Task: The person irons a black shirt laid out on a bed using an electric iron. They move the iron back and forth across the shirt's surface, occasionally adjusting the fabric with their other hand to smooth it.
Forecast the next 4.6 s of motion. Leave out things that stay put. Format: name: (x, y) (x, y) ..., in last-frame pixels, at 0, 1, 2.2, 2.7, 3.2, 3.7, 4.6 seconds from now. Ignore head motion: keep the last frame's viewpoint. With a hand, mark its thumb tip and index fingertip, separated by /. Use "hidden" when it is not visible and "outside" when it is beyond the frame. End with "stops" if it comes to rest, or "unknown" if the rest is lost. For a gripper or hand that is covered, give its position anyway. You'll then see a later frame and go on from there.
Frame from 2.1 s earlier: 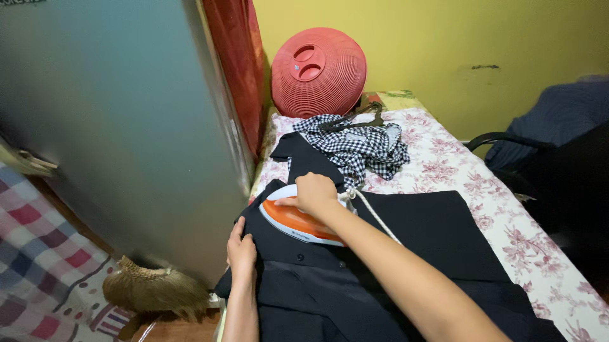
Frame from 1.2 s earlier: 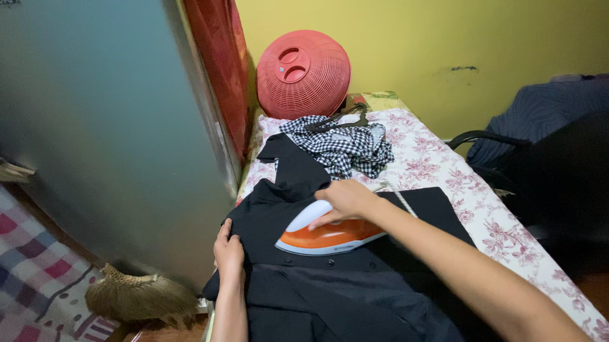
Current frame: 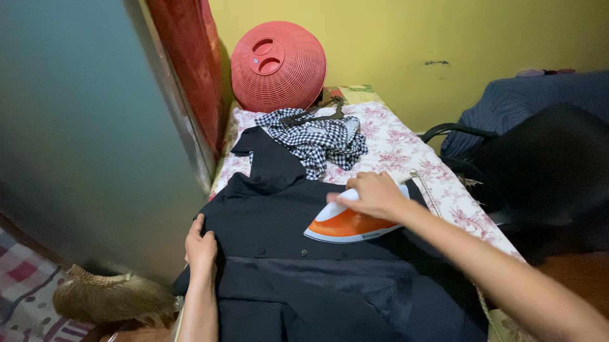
orange and white electric iron: (356, 217) (340, 222) (312, 210) (368, 193) (384, 215) (395, 224) (398, 236)
right hand: (335, 204)/(352, 192) (324, 207)/(338, 198) (290, 193)/(308, 188) (348, 172)/(365, 172) (373, 197)/(384, 192) (381, 206)/(395, 202) (379, 212)/(399, 212)

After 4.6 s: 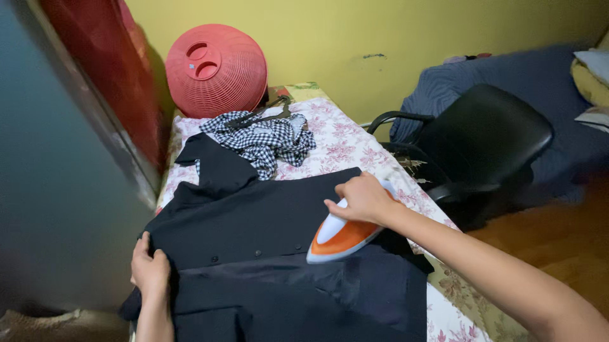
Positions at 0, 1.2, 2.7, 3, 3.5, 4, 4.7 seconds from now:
orange and white electric iron: (350, 226) (302, 192) (328, 213) (361, 227) (327, 205) (349, 220) (340, 206)
left hand: (159, 251)/(145, 233) (218, 239)/(212, 230) (218, 243)/(213, 232) (224, 244)/(217, 234) (227, 246)/(223, 236) (237, 250)/(226, 235) (249, 234)/(245, 227)
right hand: (330, 206)/(350, 203) (272, 177)/(296, 167) (296, 195)/(321, 186) (332, 206)/(358, 191) (305, 184)/(317, 170) (328, 201)/(339, 184) (313, 181)/(329, 172)

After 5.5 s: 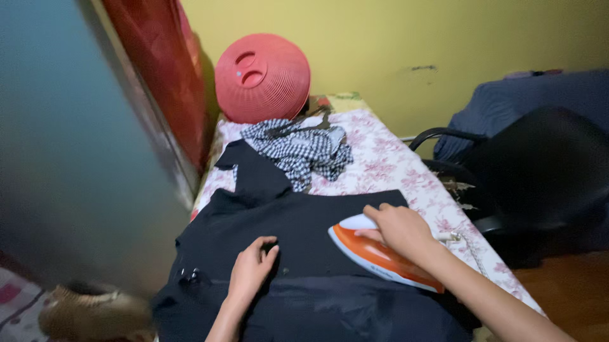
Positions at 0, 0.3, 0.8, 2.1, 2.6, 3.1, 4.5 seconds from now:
orange and white electric iron: (388, 252) (357, 227) (346, 219) (385, 228) (391, 246) (344, 215) (389, 216)
right hand: (357, 234)/(371, 216) (327, 206)/(344, 194) (317, 198)/(333, 186) (356, 205)/(372, 193) (364, 227)/(378, 210) (320, 192)/(338, 185) (369, 189)/(389, 184)

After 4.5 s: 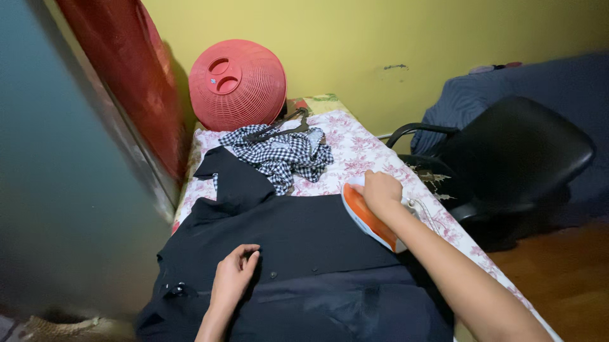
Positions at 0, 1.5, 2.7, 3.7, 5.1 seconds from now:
orange and white electric iron: (374, 214) (392, 226) (329, 233) (327, 216) (312, 227)
left hand: (256, 253)/(256, 248) (255, 252)/(253, 246) (255, 253)/(252, 245) (254, 252)/(254, 249) (282, 217)/(298, 223)
right hand: (352, 188)/(372, 182) (366, 208)/(382, 196) (298, 216)/(315, 201) (299, 194)/(318, 185) (272, 250)/(279, 219)

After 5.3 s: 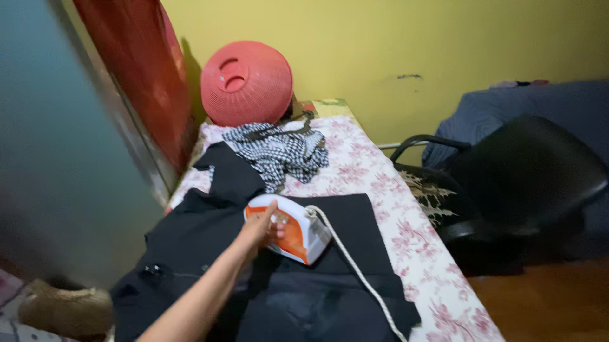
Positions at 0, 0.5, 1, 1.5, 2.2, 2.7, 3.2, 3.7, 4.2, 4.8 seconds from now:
orange and white electric iron: (288, 229) (285, 222) (300, 242) (301, 224) (318, 246) (336, 217) (336, 249) (350, 223) (345, 234) (319, 229)
left hand: (274, 203)/(282, 221) (295, 191)/(298, 208) (313, 209)/(313, 226) (311, 189)/(311, 203) (333, 217)/(326, 237) (350, 186)/(345, 205) (350, 222)/(345, 242) (363, 191)/(360, 210) (355, 203)/(354, 220) (330, 196)/(329, 215)
right hand: (243, 306)/(234, 276) (341, 275)/(320, 265) (363, 222)/(365, 207) (366, 218)/(365, 203) (369, 219)/(368, 205) (374, 217)/(375, 203) (383, 216)/(382, 204) (383, 216)/(383, 202) (372, 215)/(382, 201) (368, 212)/(381, 199)

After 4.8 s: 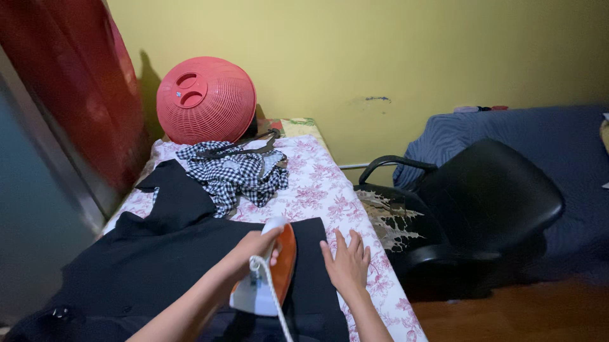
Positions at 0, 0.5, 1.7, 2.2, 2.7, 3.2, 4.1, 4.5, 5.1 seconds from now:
orange and white electric iron: (266, 267) (260, 282) (255, 272) (273, 291) (302, 255) (278, 299) (291, 262) (256, 299) (264, 254)
left hand: (281, 229)/(278, 251) (276, 244)/(272, 268) (271, 235)/(266, 256) (293, 253)/(287, 276) (318, 220)/(313, 241) (296, 261)/(290, 285) (308, 227)/(302, 247) (271, 265)/(265, 289) (278, 216)/(274, 239)
right hand: (324, 246)/(339, 231) (323, 247)/(340, 230) (324, 247)/(340, 229) (329, 248)/(340, 231) (337, 248)/(342, 229) (333, 249)/(340, 231) (327, 247)/(339, 230) stops

